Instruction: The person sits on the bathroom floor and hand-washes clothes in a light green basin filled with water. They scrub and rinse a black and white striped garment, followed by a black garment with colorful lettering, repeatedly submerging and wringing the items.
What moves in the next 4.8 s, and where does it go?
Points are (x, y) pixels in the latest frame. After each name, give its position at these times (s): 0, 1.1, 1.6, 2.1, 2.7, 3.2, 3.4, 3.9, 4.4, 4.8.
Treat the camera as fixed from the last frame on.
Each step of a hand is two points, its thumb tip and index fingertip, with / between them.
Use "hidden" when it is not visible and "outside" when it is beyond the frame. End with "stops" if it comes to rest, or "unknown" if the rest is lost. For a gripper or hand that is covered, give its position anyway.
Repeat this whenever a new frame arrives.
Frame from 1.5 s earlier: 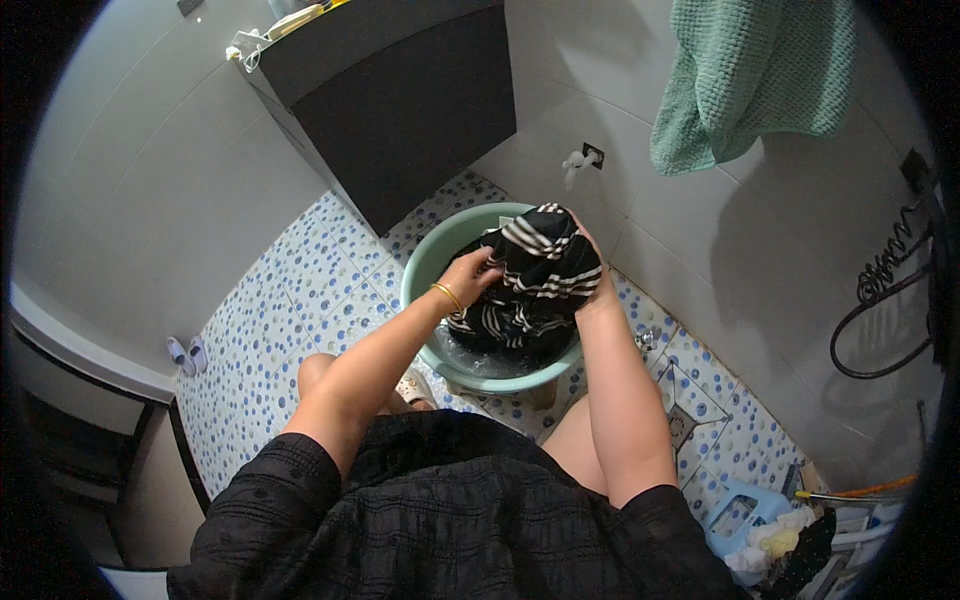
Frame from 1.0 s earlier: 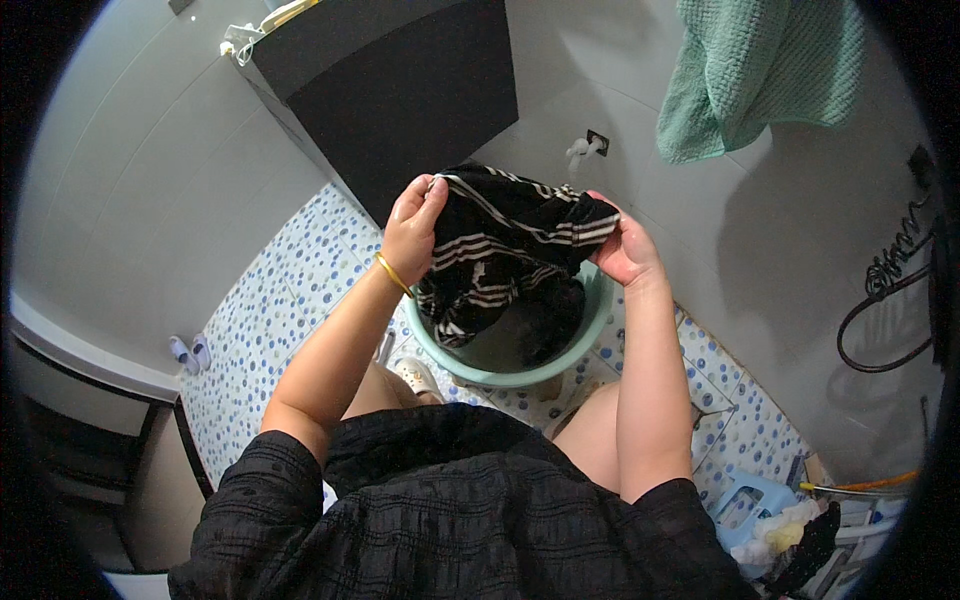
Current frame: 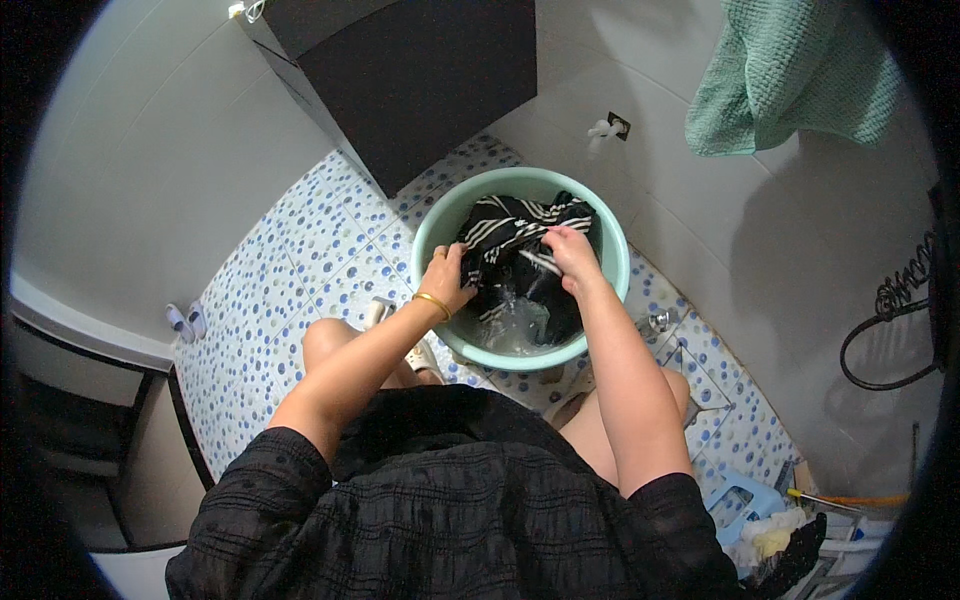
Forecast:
black and white striped garment: (513, 247) (516, 251) (520, 256) (565, 253) (519, 273) (515, 250) (516, 257) (515, 256) (523, 117) (535, 235)
left hand: (473, 290)/(467, 247) (505, 191)/(518, 172) (520, 180)/(523, 170) (527, 243)/(519, 229) (482, 235)/(492, 232) (461, 211)/(458, 183) (443, 219)/(445, 193) (427, 205)/(431, 191) outside (512, 155)/(486, 157)
right hand: (543, 237)/(540, 231) (558, 218)/(571, 190) (550, 226)/(561, 200) (598, 203)/(586, 193) (551, 245)/(551, 206) (580, 211)/(592, 188) (586, 228)/(604, 207) (601, 239)/(613, 228) (662, 39)/(675, 34) (597, 179)/(618, 173)

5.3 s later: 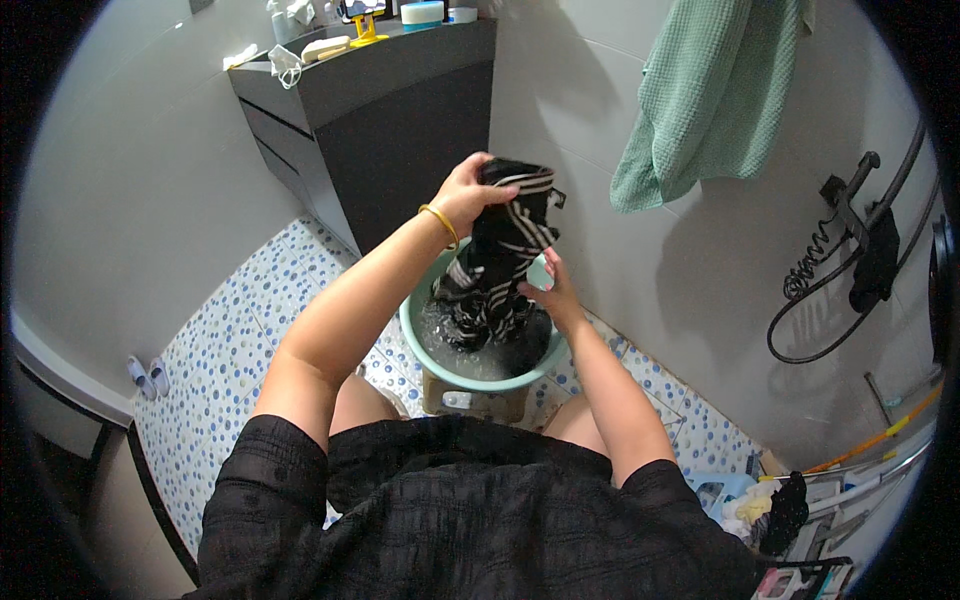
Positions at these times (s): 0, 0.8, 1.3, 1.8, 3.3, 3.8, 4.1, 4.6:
black and white striped garment: (502, 247) (491, 319) (488, 311) (499, 310) (484, 323) (483, 317) (465, 303) (476, 311)
left hand: (516, 190)/(505, 167) (467, 321)/(448, 295) (467, 276)/(475, 287) (479, 285)/(488, 287) (477, 287)/(480, 295) (486, 311)/(483, 281) (445, 281)/(450, 265) (464, 272)/(472, 273)
right hand: (523, 280)/(542, 246) (485, 348)/(496, 313) (505, 295)/(504, 288) (481, 291)/(492, 293) (481, 282)/(491, 290) (485, 281)/(492, 272) (496, 335)/(491, 307) (464, 296)/(470, 278)

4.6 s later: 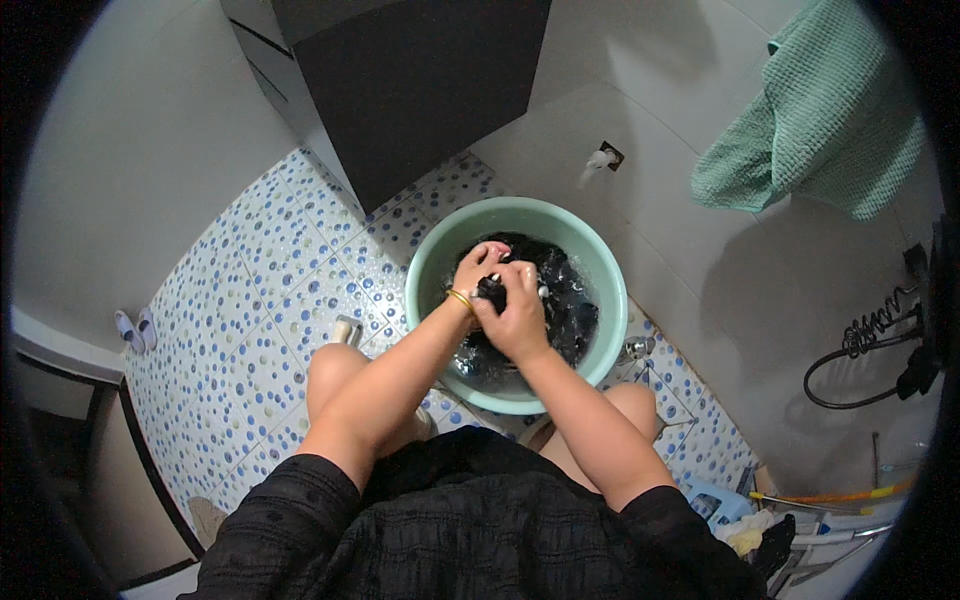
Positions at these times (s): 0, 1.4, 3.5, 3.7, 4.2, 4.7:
black and white striped garment: (507, 303) (521, 285) (510, 310) (518, 315) (499, 280) (515, 294)
left hand: (495, 245)/(505, 247) (480, 219)/(490, 220) (501, 257)/(515, 270) (523, 275)/(518, 270) (479, 238)/(498, 215) (502, 240)/(499, 238)
right hand: (496, 287)/(506, 263) (566, 256)/(579, 228) (515, 256)/(519, 267) (554, 237)/(558, 247) (507, 325)/(523, 279) (502, 279)/(511, 268)

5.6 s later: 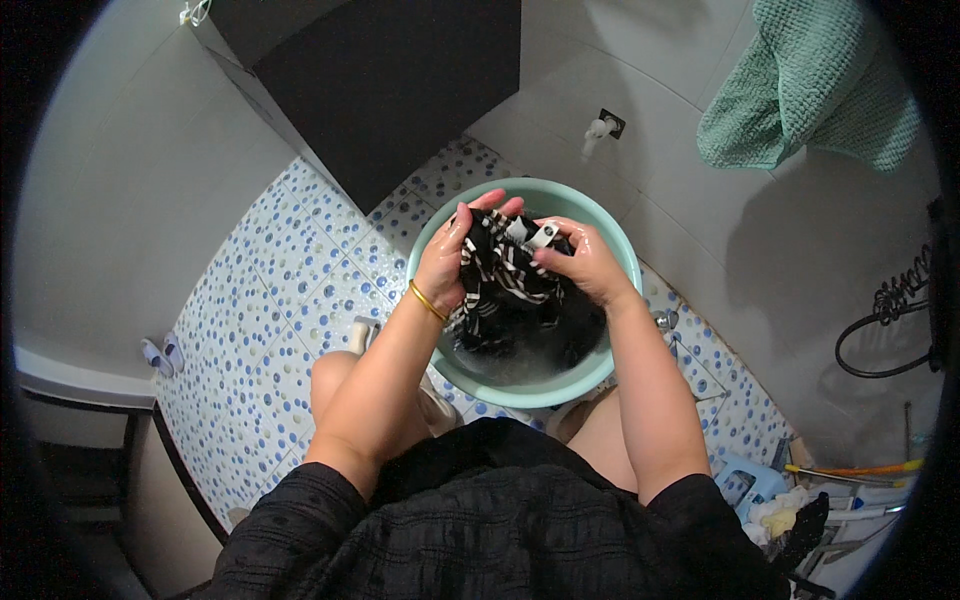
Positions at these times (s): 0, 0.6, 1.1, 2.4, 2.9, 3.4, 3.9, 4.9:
black and white striped garment: (506, 273) (516, 307) (510, 294) (518, 293) (500, 284) (518, 288) (515, 273) (537, 281)
left hand: (462, 200)/(502, 190) (519, 283)/(505, 263) (492, 245)/(505, 240) (515, 291)/(501, 256) (482, 246)/(504, 247) (502, 329)/(494, 250) (493, 260)/(490, 234) (473, 312)/(483, 245)
right hand: (536, 247)/(529, 231) (529, 283)/(541, 259) (528, 270)/(541, 263) (517, 321)/(536, 270) (472, 285)/(484, 266) (540, 302)/(558, 231) (527, 257)/(548, 240) (497, 341)/(506, 300)

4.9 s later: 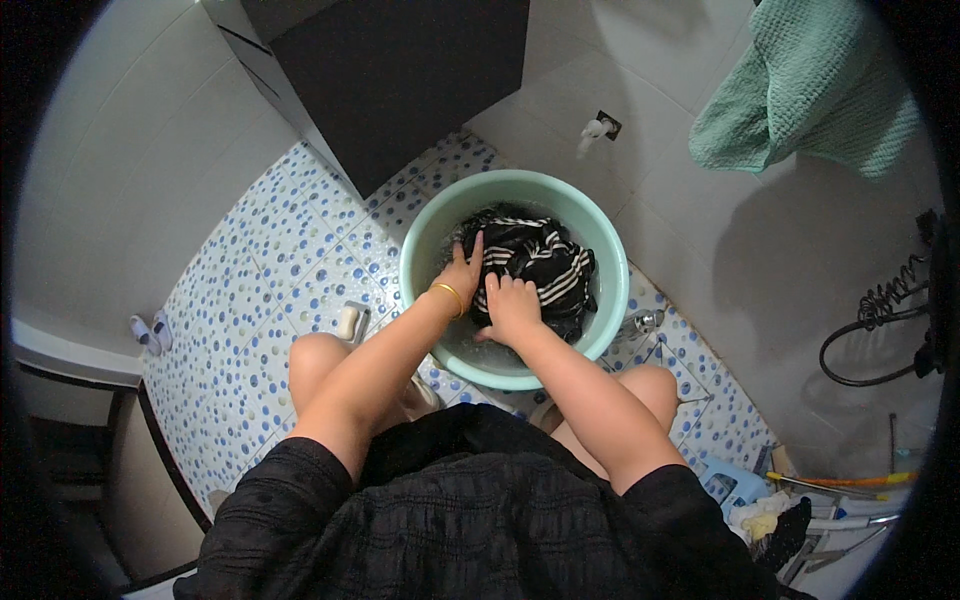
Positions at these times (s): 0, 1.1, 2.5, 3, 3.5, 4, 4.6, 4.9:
black and white striped garment: (528, 270) (524, 281) (549, 278) (545, 286) (558, 273) (573, 268) (547, 197) (545, 238)
left hand: (464, 298)/(477, 233) (433, 205)/(450, 224) (466, 225)/(469, 207) (468, 257)/(467, 201) (479, 233)/(466, 212) (489, 227)/(491, 233) (525, 10)/(543, 34) (592, 100)/(563, 81)
right hand: (487, 326)/(497, 286) (600, 278)/(610, 269) (639, 207)/(634, 179) (651, 231)/(653, 221) (695, 237)/(705, 201) (686, 250)/(673, 250) (659, 73)/(641, 70) (588, 161)/(580, 130)

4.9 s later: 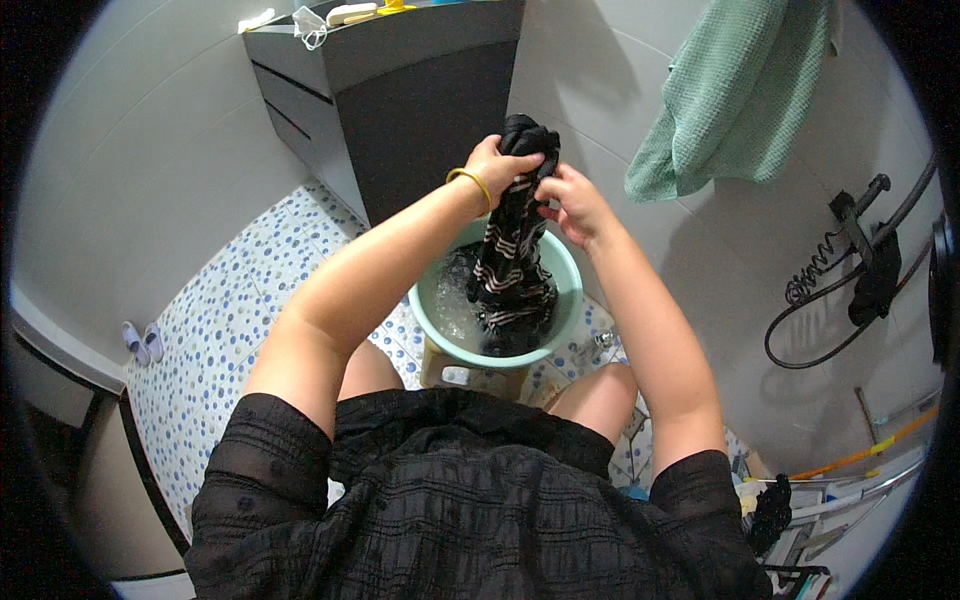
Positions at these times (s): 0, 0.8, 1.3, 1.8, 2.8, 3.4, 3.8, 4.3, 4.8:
black and white striped garment: (514, 240) (521, 211) (495, 300) (488, 311) (480, 274) (493, 287) (481, 273) (488, 261) (488, 281)
left hand: (542, 155)/(526, 145) (492, 151)/(491, 128) (490, 314)/(496, 270) (483, 338)/(485, 307) (458, 226)/(472, 231) (499, 245)/(508, 255) (498, 272)/(493, 266) (467, 219)/(473, 220) (488, 261)/(492, 261)
right hand: (539, 189)/(534, 173) (586, 224)/(565, 211) (521, 322)/(510, 275) (510, 338)/(505, 327) (465, 271)/(470, 248) (511, 241)/(511, 248) (501, 262)/(508, 215) (541, 251)/(537, 236) (499, 241)/(507, 243)

